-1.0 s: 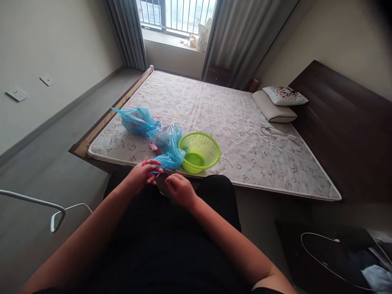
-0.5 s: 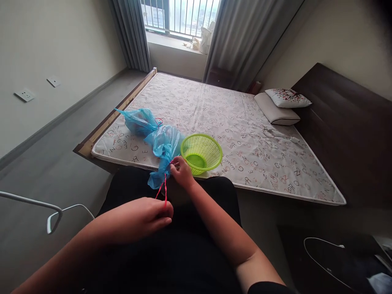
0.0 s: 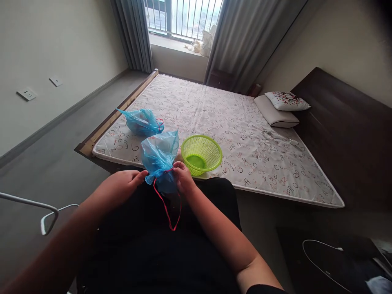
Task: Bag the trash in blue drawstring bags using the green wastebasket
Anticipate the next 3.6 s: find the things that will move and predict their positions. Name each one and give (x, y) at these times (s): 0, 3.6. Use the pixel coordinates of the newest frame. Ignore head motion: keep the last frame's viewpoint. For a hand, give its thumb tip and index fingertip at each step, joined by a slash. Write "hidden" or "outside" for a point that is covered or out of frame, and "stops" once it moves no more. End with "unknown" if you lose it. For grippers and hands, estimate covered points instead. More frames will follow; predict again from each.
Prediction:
blue drawstring bag: (160, 158) (127, 129)
left hand: (149, 176)/(143, 188) (81, 158)/(89, 150)
right hand: (172, 169)/(175, 166) (205, 103)/(202, 100)

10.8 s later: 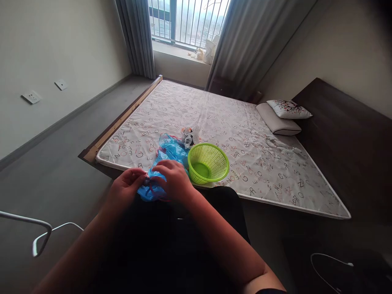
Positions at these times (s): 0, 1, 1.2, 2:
left hand: (147, 176)/(144, 174) (144, 172)/(143, 173) (145, 174)/(145, 174) (116, 166)/(117, 148)
right hand: (155, 175)/(154, 172) (166, 171)/(165, 170) (154, 182)/(155, 177) (170, 168)/(170, 168)

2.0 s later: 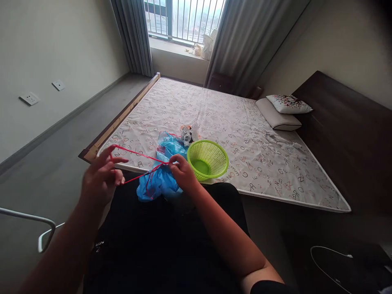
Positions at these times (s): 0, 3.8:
blue drawstring bag: (158, 183) (131, 172)
left hand: (114, 164)/(114, 146) (107, 179)/(106, 175)

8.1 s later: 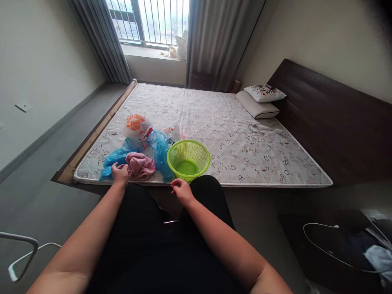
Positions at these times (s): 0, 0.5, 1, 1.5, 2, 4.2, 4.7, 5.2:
blue drawstring bag: (161, 153) (161, 153) (161, 153) (161, 153) (161, 153) (164, 183) (158, 192) (173, 197)
right hand: (171, 185)/(170, 184) (171, 184)/(169, 182) (168, 186)/(165, 180) (166, 186)/(161, 181) (164, 191)/(165, 194) (162, 184)/(163, 179) (170, 226)/(164, 226) (199, 178)/(193, 178)

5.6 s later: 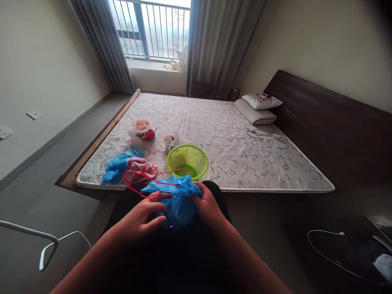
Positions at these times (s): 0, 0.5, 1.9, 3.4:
blue drawstring bag: (175, 198) (176, 202) (181, 211) (183, 211)
left hand: (166, 218)/(168, 217) (174, 198)/(173, 189) (180, 203)/(175, 179) (177, 204)/(178, 192)
right hand: (185, 192)/(185, 187) (188, 192)/(176, 191) (200, 191)/(190, 195) (200, 188)/(194, 189)

